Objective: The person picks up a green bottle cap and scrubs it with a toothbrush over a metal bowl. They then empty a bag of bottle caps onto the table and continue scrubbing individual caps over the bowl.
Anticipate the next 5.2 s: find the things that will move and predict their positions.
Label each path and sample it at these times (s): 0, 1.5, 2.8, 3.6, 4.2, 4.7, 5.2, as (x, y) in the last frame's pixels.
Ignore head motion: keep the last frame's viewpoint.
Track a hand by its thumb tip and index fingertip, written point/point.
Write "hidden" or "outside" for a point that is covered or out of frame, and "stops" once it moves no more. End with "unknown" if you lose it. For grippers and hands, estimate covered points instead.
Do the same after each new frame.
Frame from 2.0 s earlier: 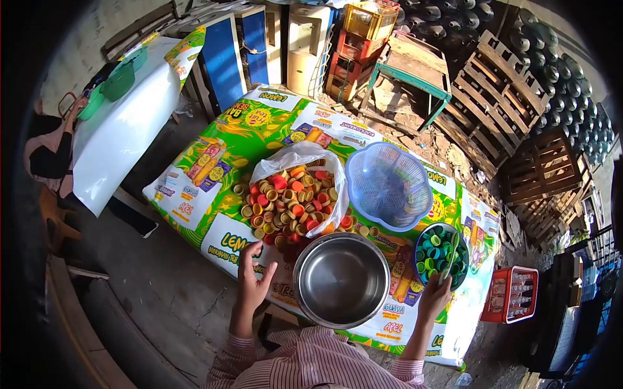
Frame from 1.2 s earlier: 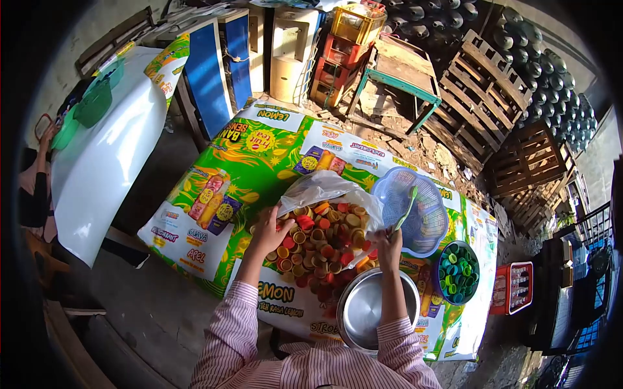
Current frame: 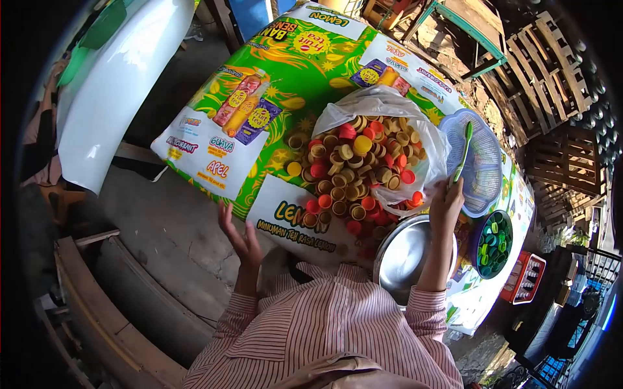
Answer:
green toothbrush: (463, 154) hidden (473, 138) (454, 72) (449, 83) (448, 78) (447, 75)
white plastic bag: (389, 131) (390, 111) (391, 131) (397, 113) (397, 109) (392, 98) (386, 102)
pile of red and gold bottle caps: (358, 167) (364, 174) (362, 173) (369, 170) (371, 156) (379, 145) (370, 150)
left hand: (248, 221)/(229, 204) (354, 235)/(338, 191) (366, 254)/(364, 214) (364, 116)/(352, 76) (374, 66)/(368, 72) (377, 52)/(380, 54) (355, 69)/(352, 75)
right hand: (447, 180)/(447, 183) (445, 117)/(441, 122) (452, 166)/(454, 163) (445, 108)/(431, 93) (415, 115)/(436, 110) (425, 96)/(421, 91) (417, 102)/(410, 103)

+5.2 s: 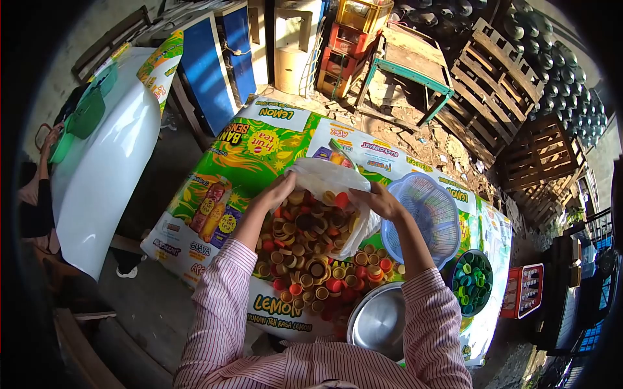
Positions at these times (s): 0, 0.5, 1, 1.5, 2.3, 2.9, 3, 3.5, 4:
green toothbrush: (377, 153) (371, 153) (377, 156) (386, 156) (390, 151) (383, 154) (375, 157) (374, 159) (365, 136)
white plastic bag: (333, 190) (331, 187) (338, 193) (338, 195) (343, 194) (332, 182) (330, 183) (328, 180) (337, 172)
left hand: (297, 171)/(298, 172) (301, 162)/(304, 168) (312, 193)/(307, 177) (310, 214)/(313, 181) (315, 218)/(312, 190) (305, 174)/(312, 171) (304, 170)/(315, 167) (305, 169)/(309, 163) (311, 173)/(304, 164)
right hand: (350, 192)/(347, 191) (358, 196)/(359, 186) (361, 193)/(359, 182) (366, 189)/(361, 178) (370, 180)/(370, 168) (360, 179)/(366, 170) (348, 193)/(360, 178) (365, 187)/(365, 187) (364, 175)/(355, 166)

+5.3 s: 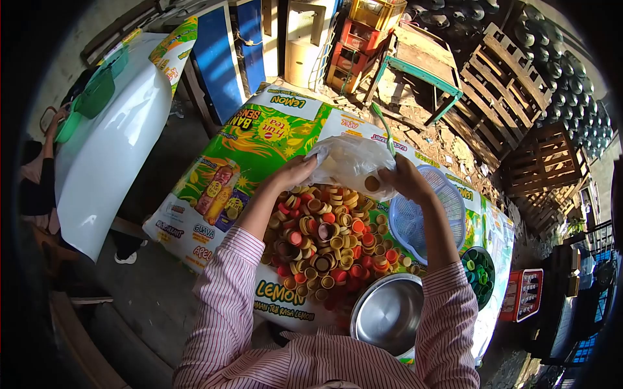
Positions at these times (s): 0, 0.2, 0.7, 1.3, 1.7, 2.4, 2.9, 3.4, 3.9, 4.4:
green toothbrush: (386, 129) (391, 128) (399, 116) (399, 110) (399, 107) (386, 141) (295, 119) (322, 128) (366, 170) (362, 176)
white plastic bag: (350, 165) (351, 161) (342, 165) (337, 189) (323, 143) (246, 145) (246, 135) (277, 143) (257, 140) (259, 143)
left hand: (318, 157)/(316, 159) (313, 151)/(312, 150) (304, 144)/(302, 144) (302, 186)/(301, 175) (271, 141)/(275, 137) (228, 139)/(233, 147) (200, 126)/(223, 118) (234, 128)/(255, 122) (246, 143)/(224, 132) (238, 161)/(231, 145)
right hand: (378, 172)/(380, 164) (378, 176)/(388, 161) (379, 168)/(396, 161) (357, 187)/(348, 186) (369, 158)/(378, 143) (362, 182)/(370, 169) (276, 159)/(292, 146) (302, 166)/(314, 156) (354, 201)/(363, 191) (352, 210)/(360, 199)

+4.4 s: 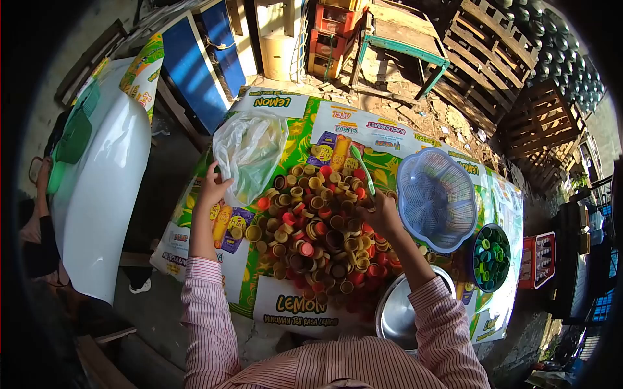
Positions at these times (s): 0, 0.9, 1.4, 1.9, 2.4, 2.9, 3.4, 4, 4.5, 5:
green toothbrush: (365, 172) (401, 187) (390, 199) (484, 296) (478, 311) (474, 312) (448, 319) (435, 319) stops
white plastic bag: (249, 154) (263, 154) stops
gold bottle cap: (253, 232) (235, 231) (241, 244) (397, 310) (396, 301) (404, 303) (413, 302) (404, 302) stops
left hand: (231, 177)/(221, 161) (232, 235)/(222, 221) (251, 253)/(241, 243) (410, 327)/(414, 315) (411, 317)/(415, 308) (422, 314)/(419, 310) (425, 323)/(424, 313) (418, 320)/(414, 310) (419, 323)/(417, 312) (426, 320)/(423, 307)
right hand: (359, 210)/(366, 197) (372, 232)/(381, 217) (380, 240)/(388, 229) (467, 315)/(471, 316) (467, 328)/(471, 326) (460, 334)/(466, 332) (453, 337)/(454, 326) (443, 335)/(443, 323) (445, 335)/(445, 323) (444, 333)/(440, 324)

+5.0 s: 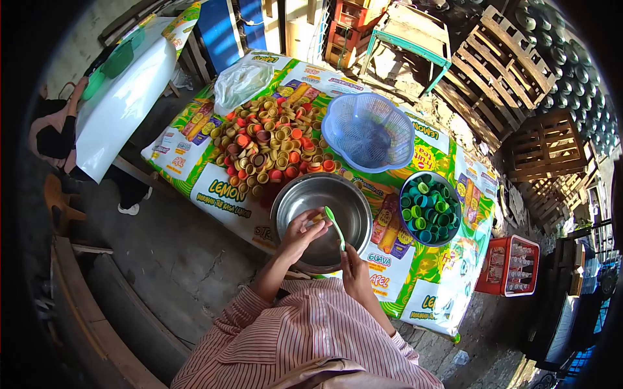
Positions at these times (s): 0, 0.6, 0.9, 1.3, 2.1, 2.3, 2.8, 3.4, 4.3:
left hand: (320, 221)/(323, 210) (311, 211)/(323, 209) (309, 214)/(319, 210) (309, 214)/(318, 208) (315, 218)/(320, 207) (313, 216)/(319, 206) (312, 217)/(319, 208) (305, 209)/(321, 223) (309, 209)/(320, 228)

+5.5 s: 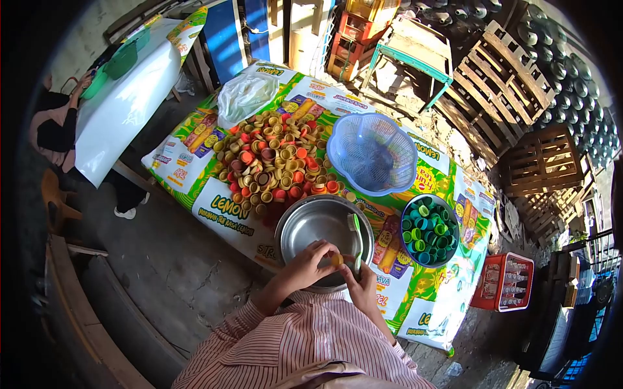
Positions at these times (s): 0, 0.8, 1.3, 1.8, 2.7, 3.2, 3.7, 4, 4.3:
green toothbrush: (359, 242) (365, 170) (361, 190) (361, 191) (380, 241) (405, 252) (370, 241) (358, 245) (340, 250)
gold bottle cap: (337, 260) (377, 153) stops
left hand: (339, 266)/(337, 254) (307, 259)/(308, 247) (305, 255)/(306, 249) (304, 255)/(305, 249) (328, 248)/(325, 235) (320, 246)/(325, 236) (324, 248)/(330, 234) (325, 247)/(326, 213) (327, 248)/(305, 201)
right hand: (342, 267)/(344, 260) (370, 199)/(375, 191) (362, 209)/(366, 203) (365, 209)/(373, 207) (370, 257)/(370, 255) (379, 271)/(394, 273) (362, 267)/(376, 257) (356, 272)/(366, 255) (349, 275)/(351, 256)

